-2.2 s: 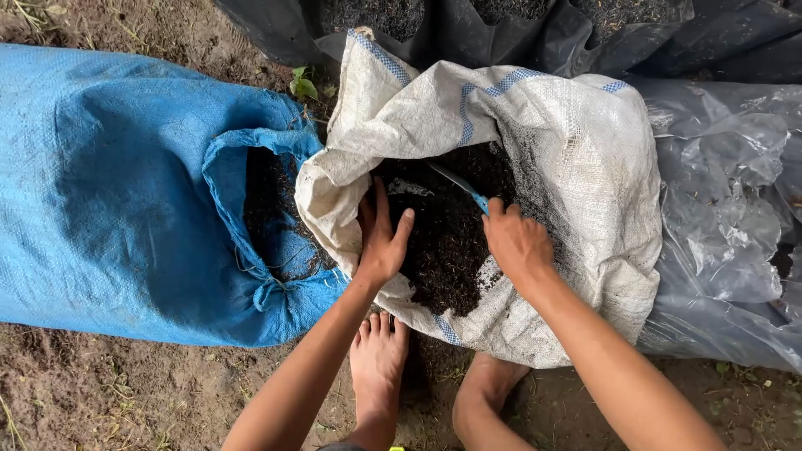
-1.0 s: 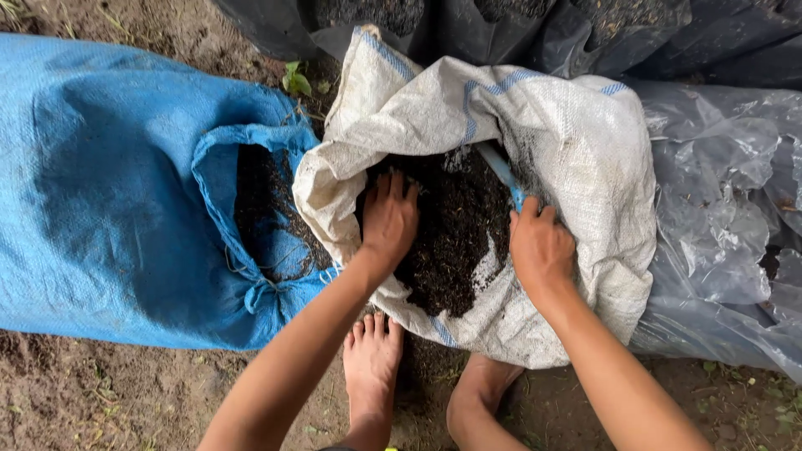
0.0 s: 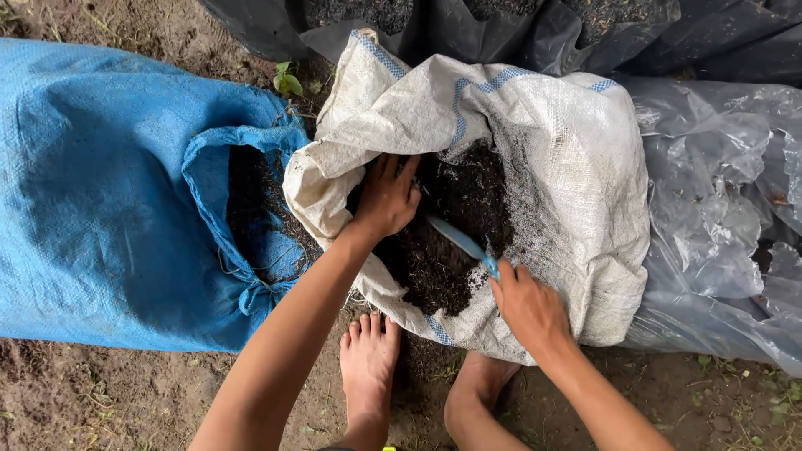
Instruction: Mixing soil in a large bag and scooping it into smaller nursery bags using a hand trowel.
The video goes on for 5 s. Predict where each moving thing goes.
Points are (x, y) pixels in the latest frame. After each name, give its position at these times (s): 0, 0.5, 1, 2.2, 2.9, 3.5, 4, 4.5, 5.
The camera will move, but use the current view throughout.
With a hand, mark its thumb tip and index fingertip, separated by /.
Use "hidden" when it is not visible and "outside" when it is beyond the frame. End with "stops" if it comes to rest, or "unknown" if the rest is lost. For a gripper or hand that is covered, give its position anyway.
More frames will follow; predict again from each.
blue hand trowel: (469, 247) (483, 225) (465, 253) (469, 257) (484, 238) (445, 233) (452, 213) (437, 195) (474, 232)
left hand: (413, 185)/(419, 150) (443, 273)/(432, 244) (441, 238)/(397, 215) (459, 255)/(432, 221) (416, 219)/(382, 203) (431, 212)/(416, 206) (427, 196)/(400, 185) (416, 204)/(408, 200) (407, 207)/(385, 199)
right hand: (490, 285)/(501, 270) (493, 273)/(505, 275) (459, 303)/(472, 305) (454, 302)/(463, 308) (484, 288)/(490, 284) (440, 288)/(451, 288) (456, 259)/(465, 251) (454, 233)/(459, 223) (500, 284)/(505, 267)

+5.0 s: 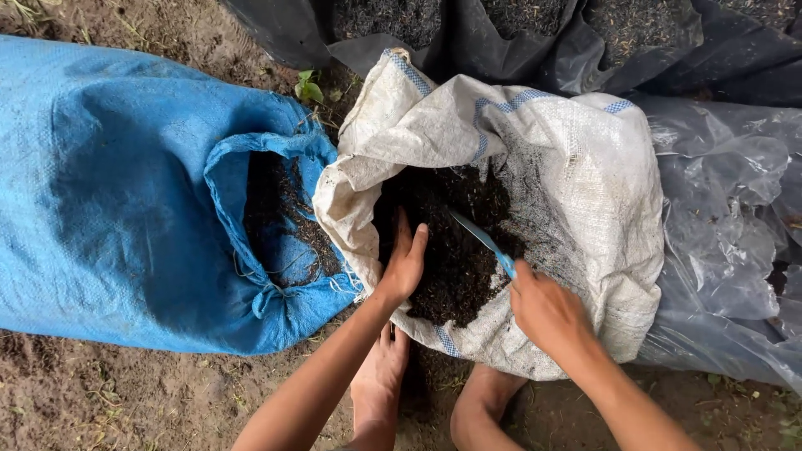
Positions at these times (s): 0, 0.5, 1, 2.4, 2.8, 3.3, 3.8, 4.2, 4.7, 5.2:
blue hand trowel: (487, 242) (469, 263) (469, 250) (478, 273) (485, 233) (474, 253) (479, 205) (464, 235) (492, 215) (474, 252)
left hand: (424, 215)/(400, 206) (454, 258)/(439, 236) (471, 259)/(444, 227) (467, 251)/(452, 231) (424, 209)/(397, 202) (475, 221)/(450, 196) (432, 207)/(405, 188) (466, 209)/(444, 196) (427, 232)/(400, 218) (468, 239)/(447, 226)
right hand: (513, 295)/(518, 277) (460, 310)/(467, 323) (466, 309)/(471, 316) (469, 306)/(481, 319) (475, 284)/(487, 275) (464, 300)/(471, 300) (481, 250)/(489, 247) (461, 281)/(467, 273) (492, 267)/(500, 263) (468, 301)/(474, 296)

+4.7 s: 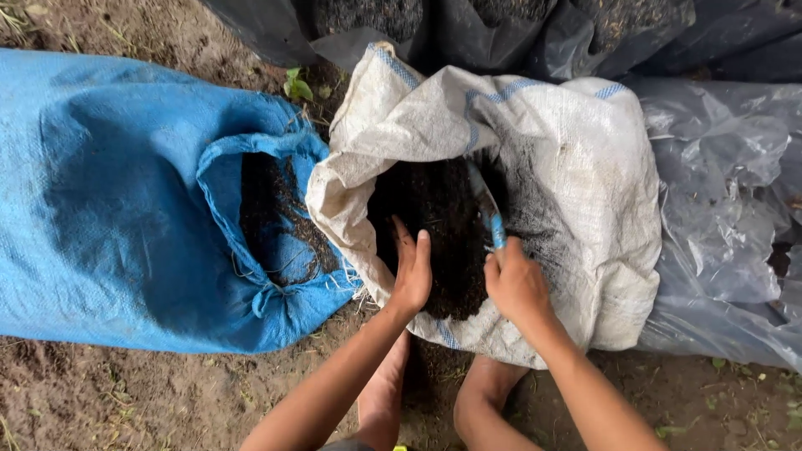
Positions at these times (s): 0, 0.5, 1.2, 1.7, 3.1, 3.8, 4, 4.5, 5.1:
blue hand trowel: (489, 207) (472, 245) (468, 222) (467, 213) (463, 223) (480, 263) (481, 259) (474, 249) (466, 243)
left hand: (421, 227)/(396, 214) (462, 233)/(443, 220) (429, 163)/(405, 152) (471, 214)/(455, 191) (439, 209)/(426, 194) (455, 247)/(445, 220) (458, 236)/(444, 203) (463, 210)/(442, 198) (457, 222)/(433, 196)
right hand: (490, 259)/(499, 255) (466, 294)/(473, 289) (466, 270)/(472, 271) (464, 267)/(466, 271) (472, 276)/(476, 264) (466, 316)/(474, 326) (466, 309)/(467, 316) (470, 301)/(472, 297) (460, 284)/(470, 279)

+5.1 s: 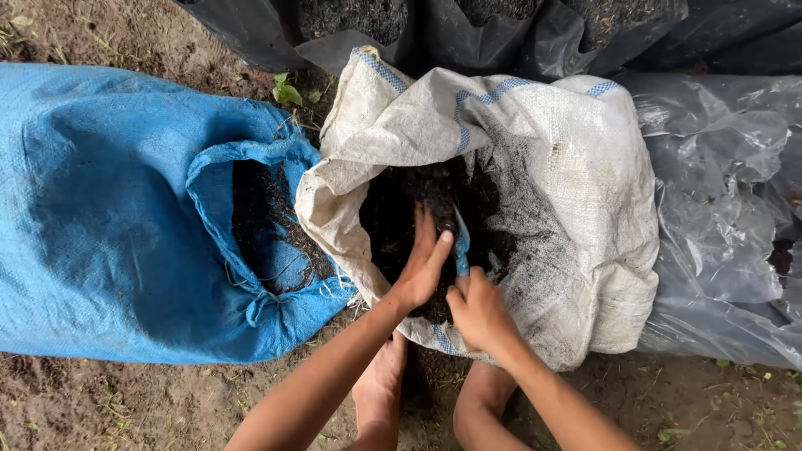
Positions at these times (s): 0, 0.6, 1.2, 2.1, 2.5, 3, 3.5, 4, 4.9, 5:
blue hand trowel: (462, 244) (468, 210) (461, 228) (501, 255) (472, 255) (474, 241) (481, 213) (469, 229) (472, 267) (465, 260)
left hand: (451, 225)/(427, 198) (471, 232)/(463, 208) (462, 199)/(440, 178) (405, 208)/(359, 190) (461, 241)/(430, 207) (477, 214)/(459, 200) (430, 202)/(407, 174) (466, 223)/(449, 197) (450, 253)/(432, 220) (447, 234)/(427, 201)
right hand: (456, 286)/(467, 281) (463, 271)/(469, 271) (457, 275)/(464, 267) (504, 313)/(510, 316) (455, 299)/(460, 308) (460, 295)/(460, 288) (472, 263)/(489, 249) (459, 278)/(469, 274) (458, 322)/(469, 332) (452, 313)/(464, 323)

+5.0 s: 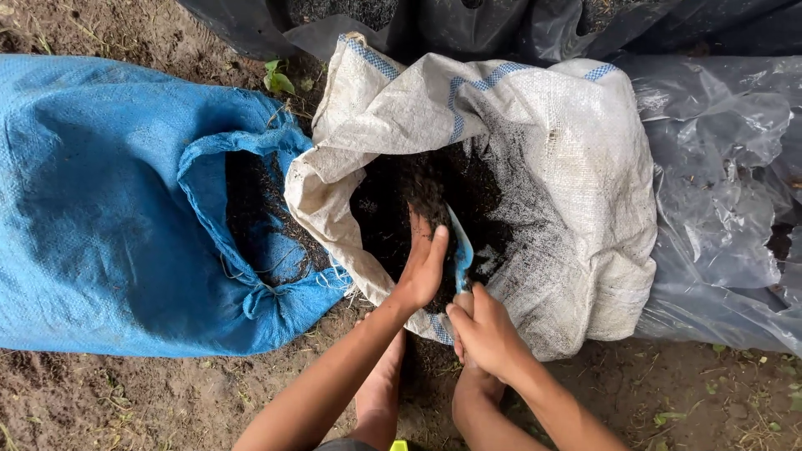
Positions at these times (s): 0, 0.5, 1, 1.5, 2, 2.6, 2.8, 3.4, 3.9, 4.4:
blue hand trowel: (461, 252) (472, 197) (467, 228) (449, 241) (457, 219) (466, 251) (457, 217) (461, 206) (452, 243) (463, 224)
left hand: (442, 226)/(422, 193) (437, 201)/(430, 183) (458, 209)/(434, 184) (435, 209)/(422, 213) (395, 186)/(386, 176) (433, 228)/(420, 224) (396, 196)/(384, 199) (410, 191)/(386, 180) (402, 215)/(384, 212) (402, 202)/(386, 197)
right hand: (449, 305)/(460, 315) (471, 260)/(480, 247) (456, 275)/(468, 270) (445, 293)/(455, 286) (478, 270)/(479, 258) (453, 299)/(462, 306) (463, 269)/(473, 262) (464, 248)/(471, 243) (464, 286)/(475, 282) (485, 270)/(489, 265)

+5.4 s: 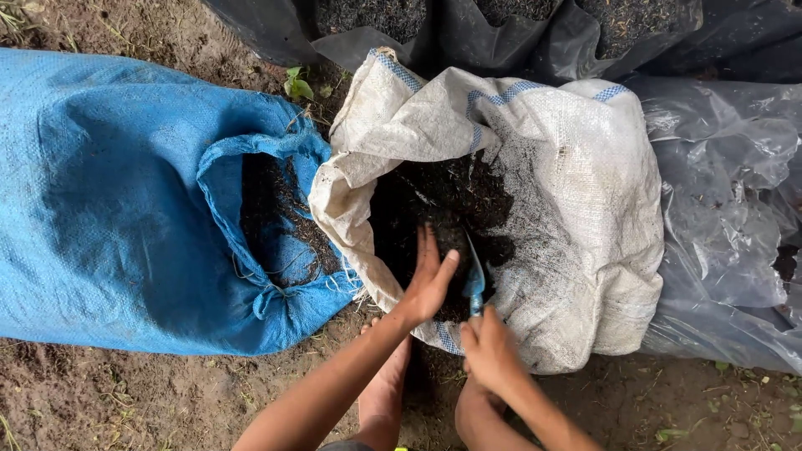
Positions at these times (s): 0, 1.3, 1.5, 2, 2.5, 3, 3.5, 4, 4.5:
blue hand trowel: (475, 276) (466, 283) (470, 274) (482, 220) (458, 238) (456, 195) (470, 223) (463, 256) (464, 255)
left hand: (453, 251)/(425, 222) (457, 257)/(431, 230) (455, 247)/(439, 217) (425, 218)/(405, 203) (461, 212)/(442, 195) (407, 184)/(386, 172) (425, 192)/(410, 180) (442, 235)/(422, 210) (448, 230)/(431, 204)
right hand: (465, 326)/(468, 332) (449, 327)/(455, 336) (456, 322)/(458, 336) (473, 271)/(476, 272) (457, 282)/(464, 282) (454, 234)/(467, 220) (473, 279)/(480, 276) (460, 310)/(464, 313) (455, 303)/(461, 314)

